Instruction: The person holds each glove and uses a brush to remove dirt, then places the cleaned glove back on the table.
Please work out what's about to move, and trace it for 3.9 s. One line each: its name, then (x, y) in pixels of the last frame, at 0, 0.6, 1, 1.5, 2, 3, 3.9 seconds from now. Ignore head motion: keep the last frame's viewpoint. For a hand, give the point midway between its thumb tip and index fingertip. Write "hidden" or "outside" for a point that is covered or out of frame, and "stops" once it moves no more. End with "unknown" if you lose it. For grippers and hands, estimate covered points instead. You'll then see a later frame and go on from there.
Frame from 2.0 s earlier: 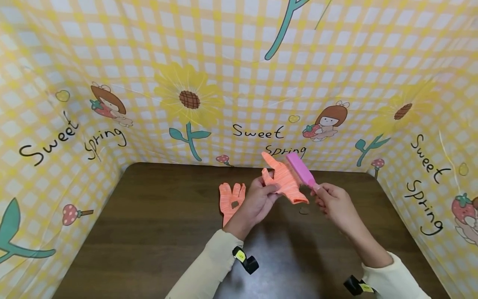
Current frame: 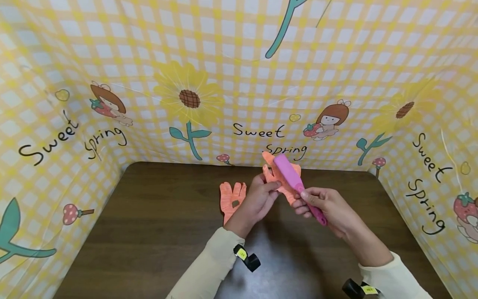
pink cleaning brush: (298, 186) (309, 182) (321, 176) (300, 185) (323, 172) (308, 178) (304, 180)
right hand: (290, 194) (299, 190) (308, 185) (294, 192) (309, 182) (302, 189) (298, 191)

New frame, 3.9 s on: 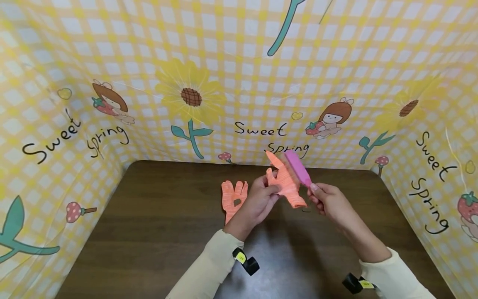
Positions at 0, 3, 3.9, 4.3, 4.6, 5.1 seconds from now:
orange knit glove: (285, 181) (287, 192) (286, 189) (282, 188) stops
pink cleaning brush: (305, 179) (309, 180) (300, 193) (295, 193) (302, 193) (308, 190)
left hand: (274, 177) (279, 188) (273, 174) (272, 177) (269, 179) (267, 178)
right hand: (300, 190) (289, 184) (291, 204) (287, 204) (293, 203) (299, 199)

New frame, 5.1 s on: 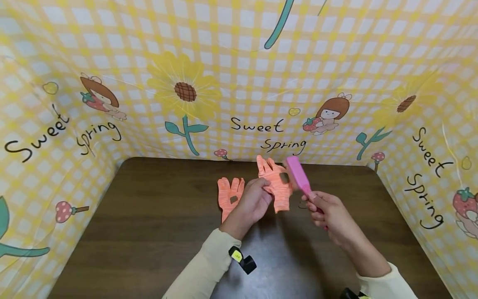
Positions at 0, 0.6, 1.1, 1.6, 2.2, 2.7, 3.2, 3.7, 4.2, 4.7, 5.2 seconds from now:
orange knit glove: (277, 183) (278, 182) (281, 182) (284, 185) (285, 185) (284, 185) (287, 184) (280, 183) (283, 185) stops
pink cleaning brush: (305, 188) (302, 189) (322, 186) (309, 189) (310, 188) (304, 189) (311, 185) (303, 185) (296, 185) (322, 177) (303, 184)
left hand: (264, 176) (264, 176) (265, 177) (271, 180) (273, 177) (272, 177) (272, 180) (270, 175) (273, 179) (272, 183) (276, 179)
right hand: (296, 197) (294, 199) (310, 195) (301, 199) (301, 198) (296, 198) (304, 193) (296, 195) (289, 196) (310, 186) (295, 195)

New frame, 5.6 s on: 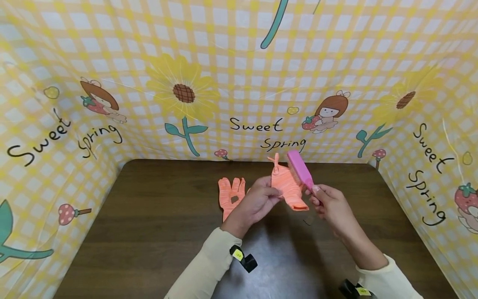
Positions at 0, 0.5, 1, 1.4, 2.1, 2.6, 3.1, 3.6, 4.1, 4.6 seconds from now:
pink cleaning brush: (308, 180) (301, 185) (306, 181) (319, 174) (324, 174) (299, 185) (310, 180) (305, 184) (306, 180) (310, 181)
right hand: (301, 189) (296, 195) (300, 190) (311, 186) (313, 184) (293, 195) (304, 188) (297, 194) (302, 190) (305, 192)

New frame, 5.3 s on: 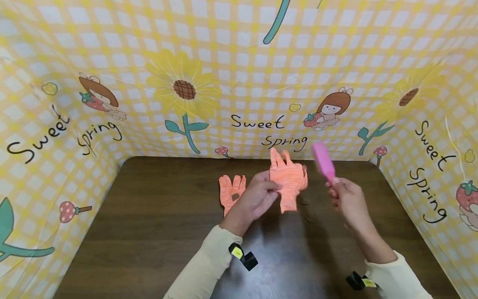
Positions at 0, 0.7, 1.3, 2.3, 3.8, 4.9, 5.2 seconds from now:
orange knit glove: (288, 179) (287, 180) (284, 186) (280, 197) (279, 208) stops
orange knit glove: (231, 194) (231, 194) (231, 194) (231, 194) (239, 199) (267, 178) (287, 180)
pink cleaning brush: (329, 173) (309, 183) (328, 180) (320, 185) (314, 191) (317, 184) (310, 184)
left hand: (275, 176) (275, 177) (269, 178) (262, 189) (228, 198) (251, 167) (272, 167)
right hand: (319, 183) (305, 193) (322, 188) (314, 195) (310, 201) (312, 193) (303, 195)

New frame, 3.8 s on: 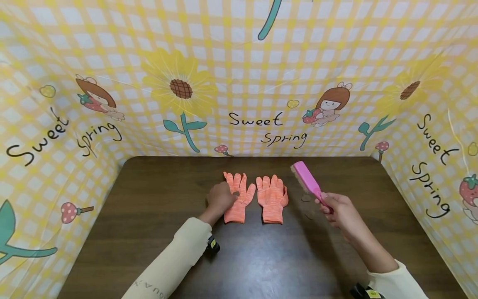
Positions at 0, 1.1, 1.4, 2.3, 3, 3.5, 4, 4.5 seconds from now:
orange knit glove: (238, 198) (265, 176) (285, 178) (297, 183) stops
pink cleaning brush: (314, 188) (316, 181) (309, 181) (328, 183) (319, 184) (333, 187) (311, 183) (335, 174)
left hand: (227, 196) (250, 165) (271, 165) (279, 173) (281, 173) (282, 175) (275, 175) (278, 174)
right hand: (310, 198) (311, 190) (302, 192) (318, 193) (311, 195) (323, 197) (305, 195) (323, 185)

